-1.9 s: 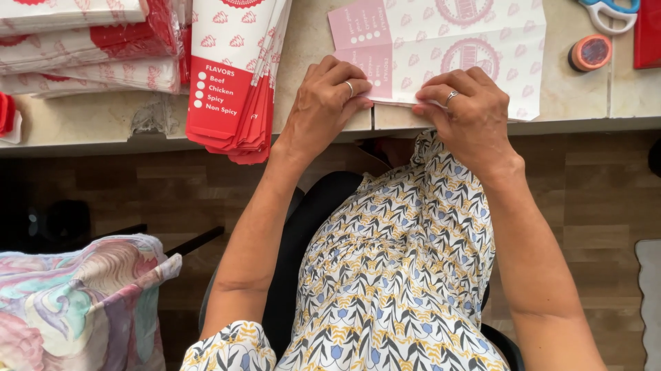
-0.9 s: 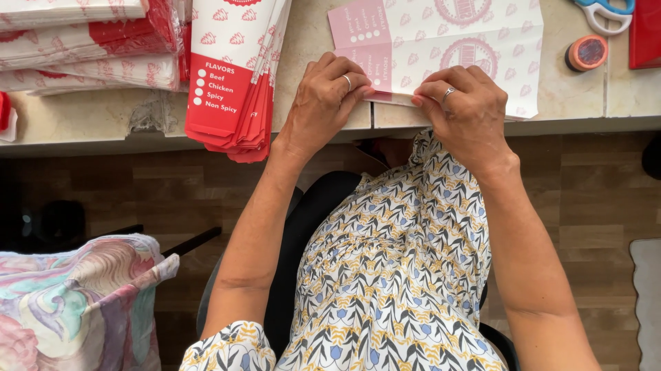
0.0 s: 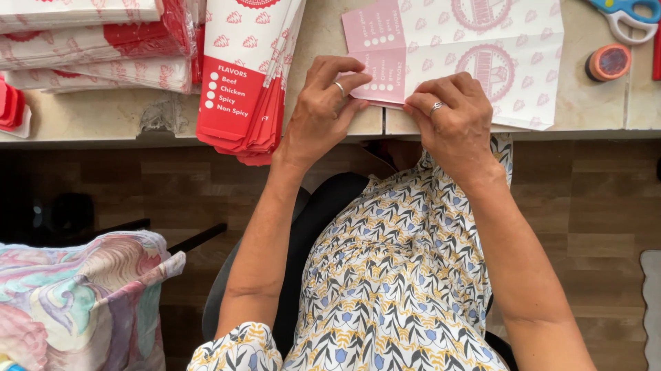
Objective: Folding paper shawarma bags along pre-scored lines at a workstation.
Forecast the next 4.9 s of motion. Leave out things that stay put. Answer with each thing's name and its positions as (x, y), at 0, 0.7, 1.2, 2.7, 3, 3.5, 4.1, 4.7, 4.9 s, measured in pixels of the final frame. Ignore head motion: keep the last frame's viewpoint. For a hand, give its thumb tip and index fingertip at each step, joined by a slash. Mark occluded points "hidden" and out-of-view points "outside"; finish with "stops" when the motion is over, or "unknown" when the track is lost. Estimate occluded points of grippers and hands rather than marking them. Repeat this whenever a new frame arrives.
left hand: (369, 97)/(368, 78) (361, 92)/(355, 91) (363, 82)/(354, 88) (374, 110)/(384, 89) (377, 110)/(414, 92) (423, 139)/(416, 92) (418, 162)/(447, 94) stops
right hand: (403, 96)/(410, 99) (406, 94)/(412, 98) (412, 90)/(418, 92) (425, 95)/(431, 89) (445, 94)/(452, 91) (436, 102)/(448, 96) (470, 104)/(478, 99) (480, 108)/(502, 102) (485, 105)/(502, 101)

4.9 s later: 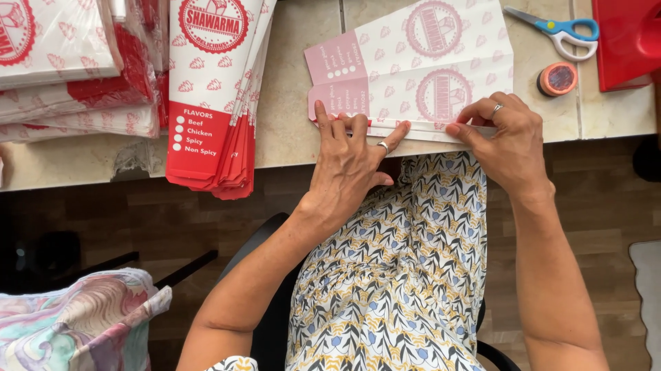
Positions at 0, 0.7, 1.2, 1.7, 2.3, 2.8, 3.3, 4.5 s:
small orange tape roll: (558, 79) (558, 79) (558, 79) (558, 79) (459, 120) (477, 136) (504, 133) (358, 125)
left hand: (393, 183)/(411, 119) (392, 181)/(411, 119) (387, 178)/(409, 119) (384, 177)/(410, 117) (385, 179)/(412, 118) (384, 177)/(408, 118) (385, 178)/(408, 118) (379, 158)/(362, 117)
right hand: (447, 126)/(461, 121) (461, 126)/(477, 125) (471, 124)/(485, 123) (504, 129)/(511, 121) (441, 128)/(453, 109) (462, 144)/(473, 126) (488, 137)/(499, 121) (351, 142)/(368, 88)

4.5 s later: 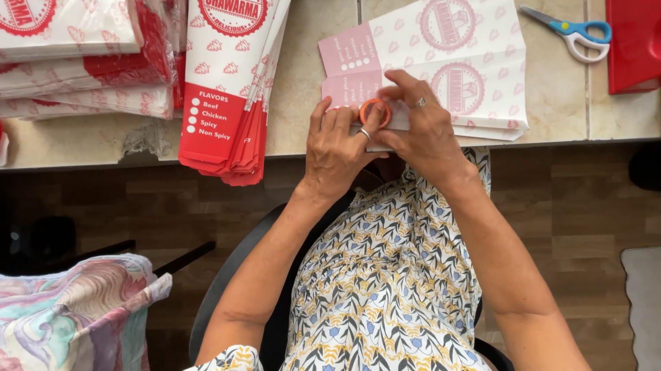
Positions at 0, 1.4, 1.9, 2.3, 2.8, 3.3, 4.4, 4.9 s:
red and white paper shawarma bag: (429, 69) (428, 65) (431, 65) (431, 64) (430, 50) (426, 57) (428, 76) (430, 79)
small orange tape roll: (375, 113) (357, 103) (325, 96) (299, 91) stops
left hand: (392, 149)/(379, 105) (370, 112)/(368, 99) (309, 104)/(317, 77) (408, 141)/(405, 123) (413, 139)/(401, 112) (418, 135)/(399, 104) (415, 132)/(400, 103) (386, 119)/(389, 110)
right hand: (367, 131)/(389, 76) (418, 124)/(421, 118) (416, 125)/(420, 114) (419, 113)/(427, 116) (415, 106)/(423, 110) (426, 0)/outside (405, 99)/(408, 102) (406, 102)/(406, 106)

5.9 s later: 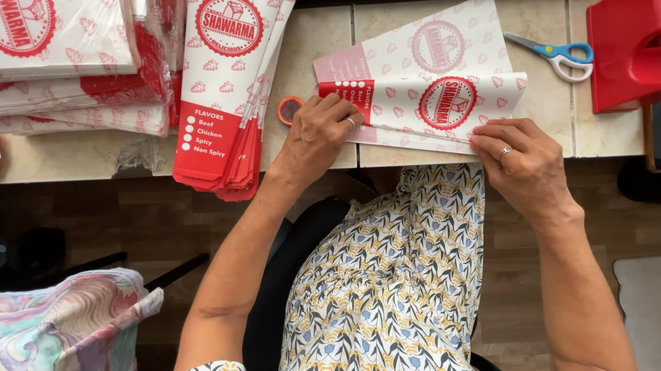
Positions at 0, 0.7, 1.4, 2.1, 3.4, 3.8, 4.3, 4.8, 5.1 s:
small orange tape roll: (292, 110) (292, 110) (292, 110) (292, 110) hidden (379, 100) (312, 90) (490, 85) (325, 92)
left hand: (351, 115)/(355, 121) (354, 112)/(359, 119) (352, 118)/(372, 122) (367, 124)/(374, 134) (401, 137)/(397, 103) (419, 175)/(412, 146) (420, 170)/(413, 144) (423, 178)/(422, 128) (419, 175)/(423, 133)
right hand: (472, 136)/(474, 138) (472, 136)/(480, 142) (487, 140)/(476, 141) (497, 147)/(462, 142) (297, 121)/(288, 122) (374, 102)/(367, 90) (309, 93)/(298, 83) (479, 88)/(483, 72) (320, 98)/(310, 88)

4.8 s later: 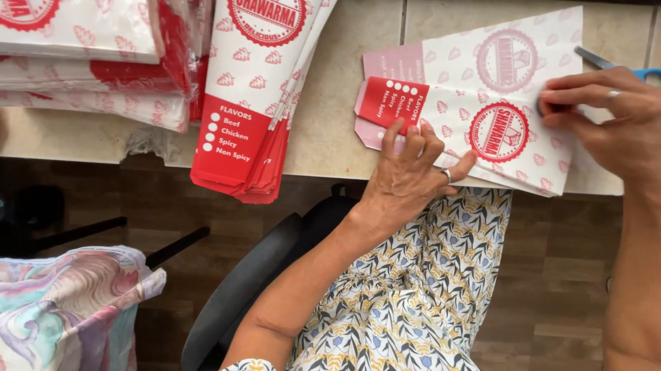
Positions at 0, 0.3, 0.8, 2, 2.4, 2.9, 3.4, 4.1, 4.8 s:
red and white paper shawarma bag: (471, 126) (475, 125) (468, 125) (480, 130) (468, 127) (473, 125) (470, 118) (296, 73) (263, 84)
small orange tape roll: (553, 106) (367, 95) (577, 113) (374, 98) (604, 122) (582, 193) (567, 101) (622, 130) (635, 140)
left hand: (457, 196)/(471, 149) (454, 194)/(470, 153) (456, 192)/(473, 151) (453, 188)/(473, 157) (448, 188)/(471, 154) (465, 175)/(471, 152) (428, 136)/(482, 137) (239, 86)/(249, 79) (312, 111)/(256, 71)
right hand: (540, 108)/(550, 93) (361, 103)/(353, 90) (559, 119)/(574, 105) (372, 112)/(365, 97) (583, 127)/(603, 106) (561, 199)/(574, 181) (552, 96)/(569, 82) (601, 122)/(623, 113) (546, 156)/(563, 148)

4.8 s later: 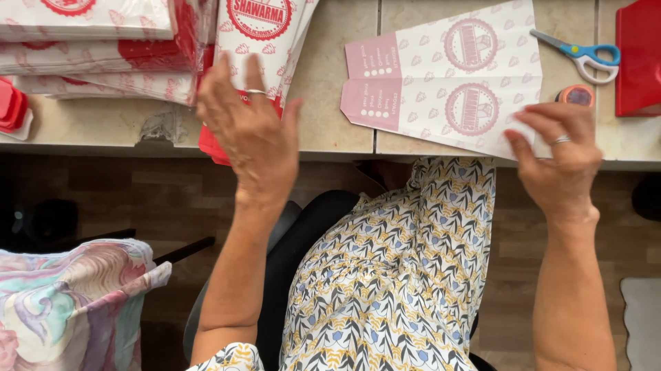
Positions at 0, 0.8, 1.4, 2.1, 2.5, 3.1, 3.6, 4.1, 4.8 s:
left hand: (300, 94)/(248, 49) (402, 125)/(400, 129) (407, 125)/(403, 126) (407, 134)/(402, 126) (407, 136)/(402, 125) (411, 126)/(404, 123) (410, 130)/(402, 125) (412, 116)/(401, 121) (364, 119)/(361, 112)
right hand: (508, 124)/(519, 114) (468, 143)/(474, 137) (473, 137)/(475, 136) (465, 139)/(474, 137) (464, 141)/(473, 139) (467, 136)/(472, 138) (468, 133)/(475, 138) (449, 137)/(458, 133) (410, 125)/(416, 129)

